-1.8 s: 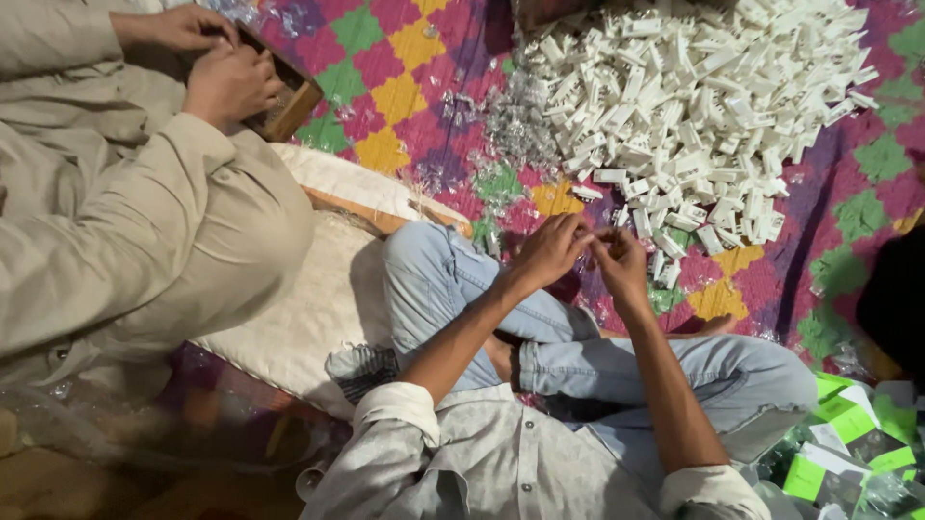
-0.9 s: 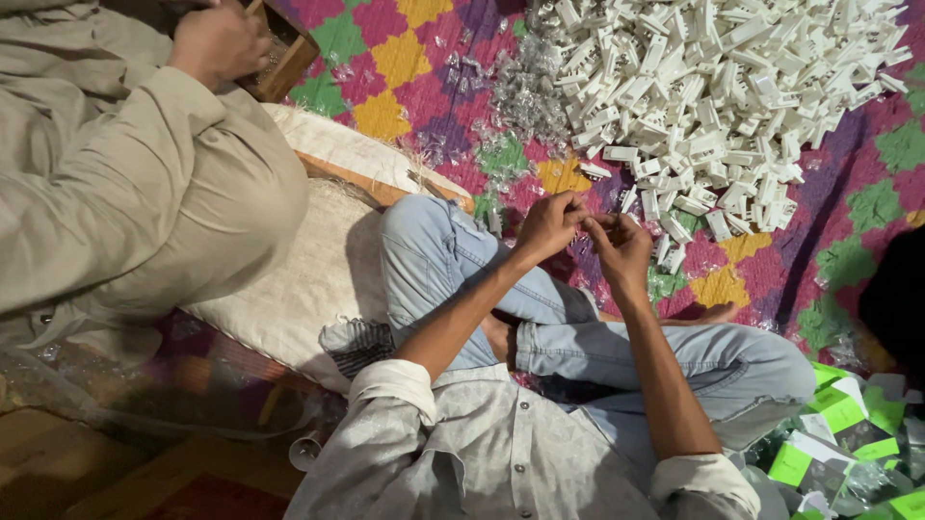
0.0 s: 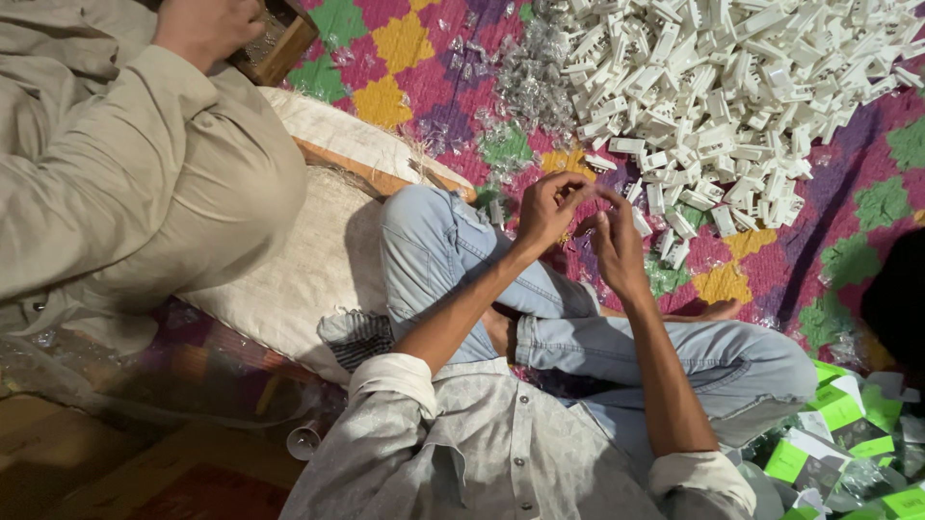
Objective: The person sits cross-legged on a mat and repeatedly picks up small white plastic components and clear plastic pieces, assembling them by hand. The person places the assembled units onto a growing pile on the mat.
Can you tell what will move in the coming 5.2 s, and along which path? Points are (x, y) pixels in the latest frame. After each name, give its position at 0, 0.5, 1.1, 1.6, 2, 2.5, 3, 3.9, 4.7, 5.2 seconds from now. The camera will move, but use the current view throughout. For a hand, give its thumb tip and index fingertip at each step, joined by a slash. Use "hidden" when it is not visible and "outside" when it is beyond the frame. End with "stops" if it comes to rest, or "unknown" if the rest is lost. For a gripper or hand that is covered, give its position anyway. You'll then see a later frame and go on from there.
small yellow-handled screwdriver: (608, 201) (606, 210) (606, 213) (614, 216) (630, 201) (609, 226) (599, 228) (598, 227) (592, 232) (614, 223)
small clear plastic piece: (593, 189) (592, 202) (591, 207) (599, 212) (563, 194) (573, 213) (575, 232) (559, 225) (552, 222) (520, 178)
left hand: (590, 189)/(587, 182) (592, 198)/(592, 196) (586, 201)/(590, 200) (589, 215)/(600, 217) (572, 186)/(570, 186) (571, 215)/(572, 209) (569, 242)/(573, 241) (558, 227)/(552, 230) (550, 208)/(546, 213) (517, 186)/(525, 181)
right hand: (599, 213)/(601, 191) (598, 218)/(598, 206) (601, 219)/(605, 213) (617, 207)/(616, 208) (621, 209)/(626, 194) (586, 220)/(590, 209) (608, 229)/(606, 221) (574, 224)/(566, 218) (566, 233)/(565, 229) (607, 224)/(604, 218)

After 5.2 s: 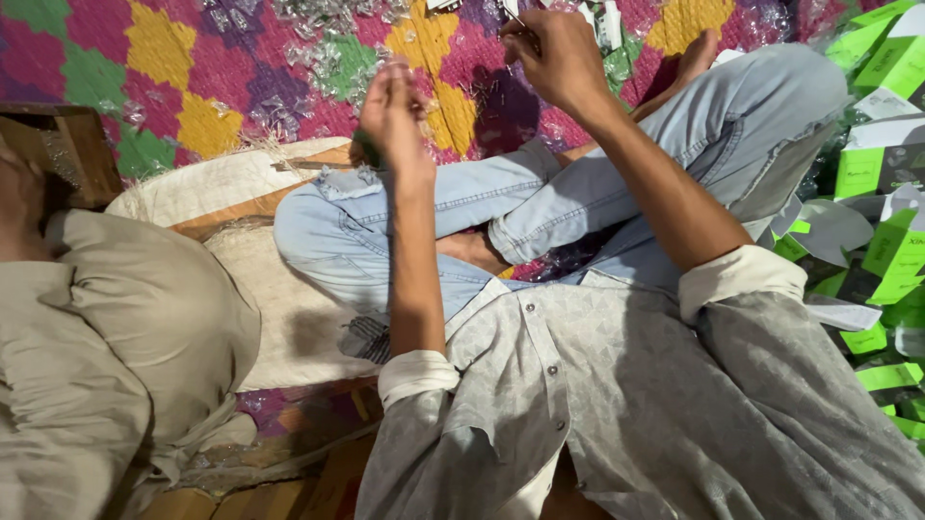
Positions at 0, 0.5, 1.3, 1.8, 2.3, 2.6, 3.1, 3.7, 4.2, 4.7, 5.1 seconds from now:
small yellow-handled screwdriver: (520, 27) (503, 43) (475, 47) (461, 71) (489, 63) (495, 62) (497, 65) (469, 76) (464, 83) (466, 80) (468, 74)
small clear plastic piece: hidden hidden (309, 15) (432, 94) (468, 89) (463, 93) (466, 65) (443, 69) (443, 70) (446, 69) (450, 69)
left hand: (395, 75)/(399, 62) (321, 88)/(342, 81) (332, 22)/(325, 15) (446, 98)/(440, 92) (462, 86)/(457, 88) (458, 79)/(460, 86) (461, 74)/(456, 62) (445, 69)/(445, 71) (442, 71)/(445, 72) (443, 73)/(445, 66) (450, 74)/(443, 66)
right hand: (513, 36)/(507, 31) (496, 55)/(491, 52) (467, 61)/(469, 54) (452, 95)/(455, 79) (468, 75)/(479, 78) (470, 85)/(473, 84) (468, 66)/(471, 69) (467, 73)/(460, 55) (463, 82)/(460, 57) (465, 82)/(458, 50) (470, 79)/(463, 67)

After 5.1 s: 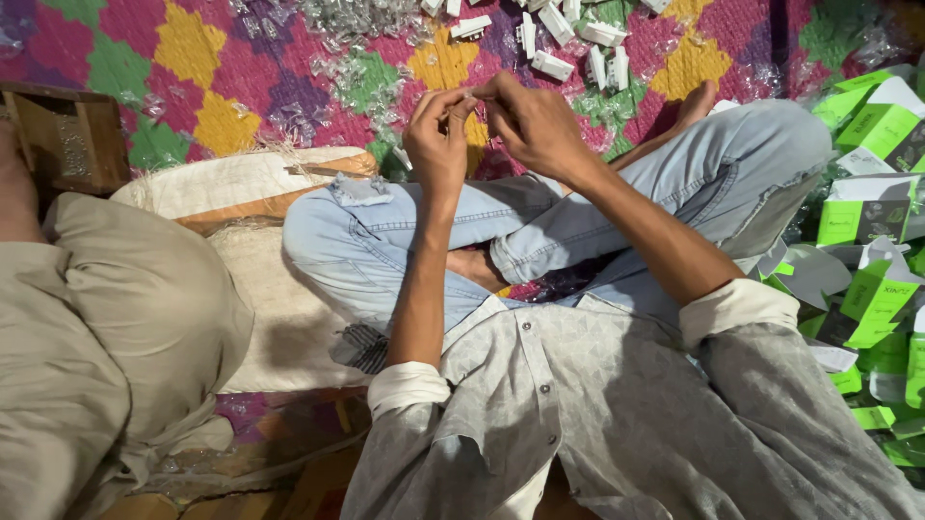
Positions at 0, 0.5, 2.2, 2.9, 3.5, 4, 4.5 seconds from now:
small yellow-handled screwdriver: (488, 100) (486, 99) hidden (514, 89) (513, 89) (528, 75) (527, 65)
small clear plastic piece: (471, 94) (470, 92) (492, 113) (467, 105) (480, 106) (479, 113) (415, 86)
left hand: (471, 98)/(464, 90) (461, 101)/(459, 91) (491, 119)/(487, 115) (468, 105)/(469, 106) (471, 100)/(468, 113) (471, 101)/(472, 116) (420, 93)/(430, 95)
right hand: (490, 105)/(484, 93) (487, 108)/(489, 104) (579, 9)/(597, 7) (480, 105)/(474, 96) (482, 107)/(474, 96) (507, 79)/(504, 79) (520, 74)/(517, 66)

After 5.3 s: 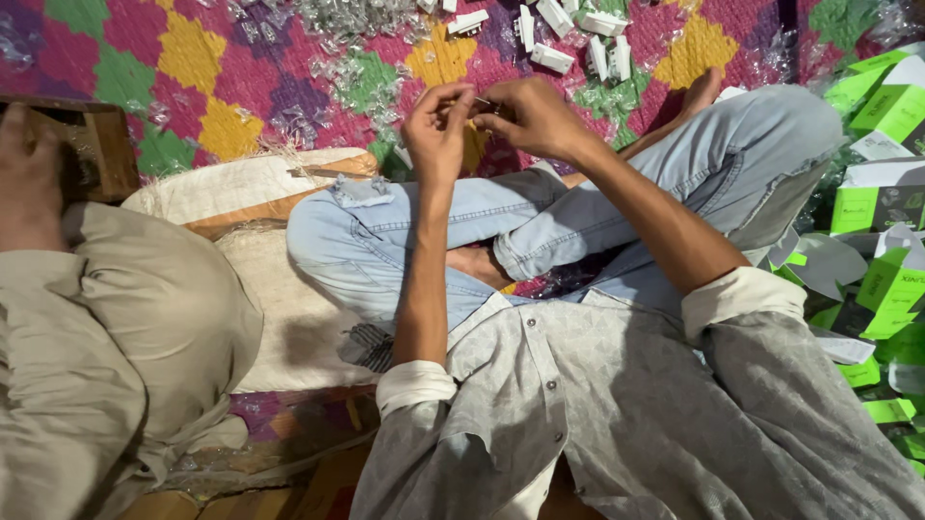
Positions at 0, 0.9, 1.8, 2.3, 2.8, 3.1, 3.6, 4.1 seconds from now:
small yellow-handled screwdriver: (493, 104) (507, 65) (503, 67) (518, 70) (529, 65) (532, 65) (493, 71) (492, 75)
small clear plastic piece: hidden (366, 30) (449, 65) (478, 86) (486, 71) (490, 68) (461, 52) (475, 64)
left hand: (468, 90)/(463, 78) (383, 45)/(373, 32) (445, 68)/(441, 68) (478, 76)/(473, 80) (484, 74)/(491, 76) (490, 77)/(493, 82) (457, 63)/(456, 55) (473, 69)/(470, 57)
right hand: (484, 123)/(481, 115) (498, 83)/(494, 80) (490, 78)/(485, 66) (489, 85)/(489, 80) (496, 73)/(500, 79) (498, 67)/(504, 75) (503, 63)/(491, 65) (498, 85)/(494, 50)

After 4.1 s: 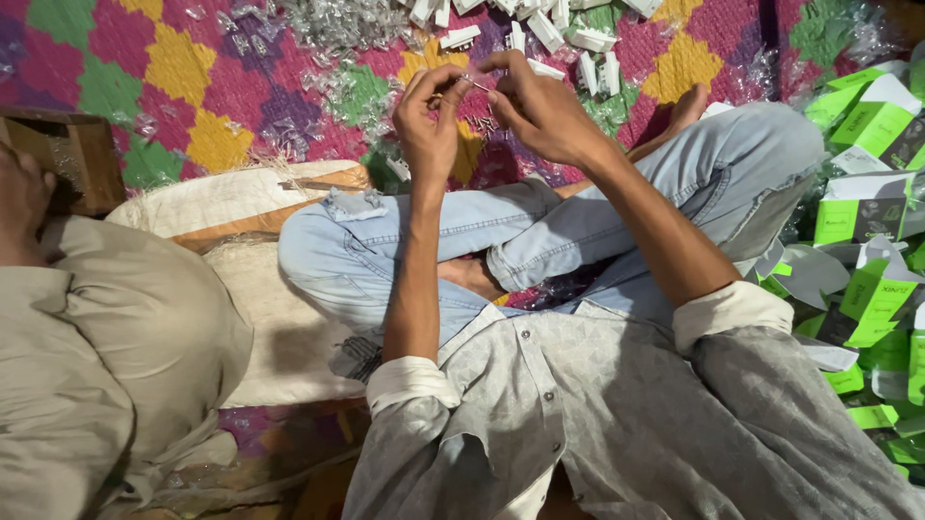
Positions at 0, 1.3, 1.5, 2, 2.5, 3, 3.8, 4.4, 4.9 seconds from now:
small yellow-handled screwdriver: (484, 88) (496, 81) (500, 78) (511, 69) (501, 80) (503, 81) (524, 72) (540, 64) (503, 92)
small clear plastic piece: (467, 77) (479, 86) (477, 94) (474, 80) (484, 99) (486, 100) (498, 136) (471, 112) (463, 108)
left hand: (464, 81)/(461, 70) (462, 97)/(473, 78) (473, 97)/(472, 86) (466, 86)/(472, 86) (484, 95)/(488, 101) (487, 104)/(493, 101) (503, 148)/(504, 148) (465, 112)/(463, 105) (457, 104)/(459, 107)
right hand: (490, 98)/(486, 63) (501, 78)/(501, 71) (569, 7)/(570, 12) (486, 82)/(477, 63) (508, 91)/(498, 87) (514, 90)/(500, 81) (592, 14)/(597, 28) (509, 64)/(521, 74) (470, 118)/(465, 102)

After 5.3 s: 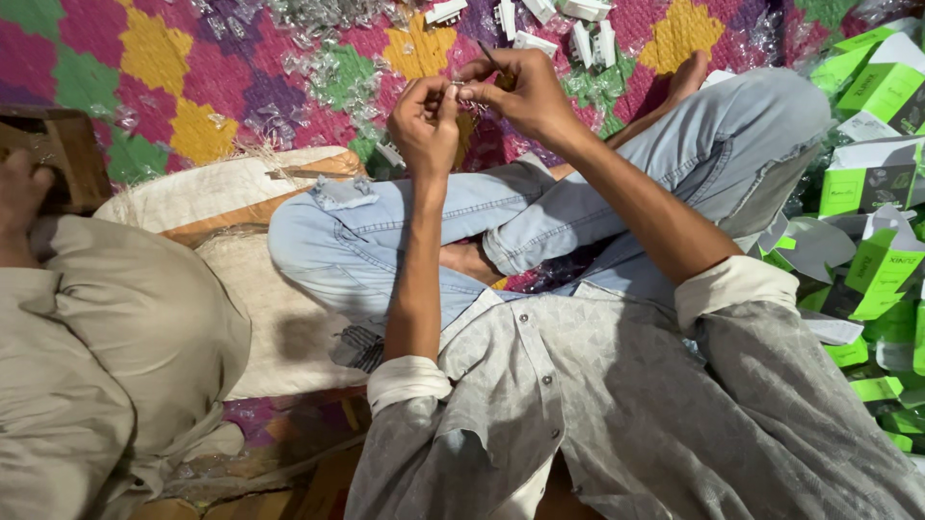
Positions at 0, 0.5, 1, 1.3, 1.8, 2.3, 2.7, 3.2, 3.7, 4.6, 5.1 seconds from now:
small yellow-handled screwdriver: (497, 69) (511, 53) (510, 52) (496, 65) (480, 93) (510, 60) (517, 44) (501, 65) (482, 62) (504, 40) (508, 51)
small clear plastic piece: (457, 88) (461, 84) (387, 69) hidden hidden hidden hidden hidden hidden hidden hidden
small clear plastic piece: hidden hidden hidden hidden hidden hidden hidden hidden outside outside (486, 66)
left hand: (452, 90)/(451, 88) (447, 82)/(449, 82) (387, 79)/(385, 76) (398, 77)/(318, 76) (428, 69)/(424, 66) (399, 71)/(310, 49) (431, 56)/(423, 55) (406, 26)/outside outside outside/(412, 10) (494, 69)/(479, 65)
right hand: (465, 89)/(460, 75) (483, 65)/(483, 67) (493, 68)/(488, 62) (477, 84)/(470, 73) (476, 109)/(477, 104) (496, 69)/(512, 71) (504, 53)/(509, 51) (497, 73)/(497, 72) (476, 75)/(480, 68) (494, 47)/(494, 53) (490, 67)/(494, 54)

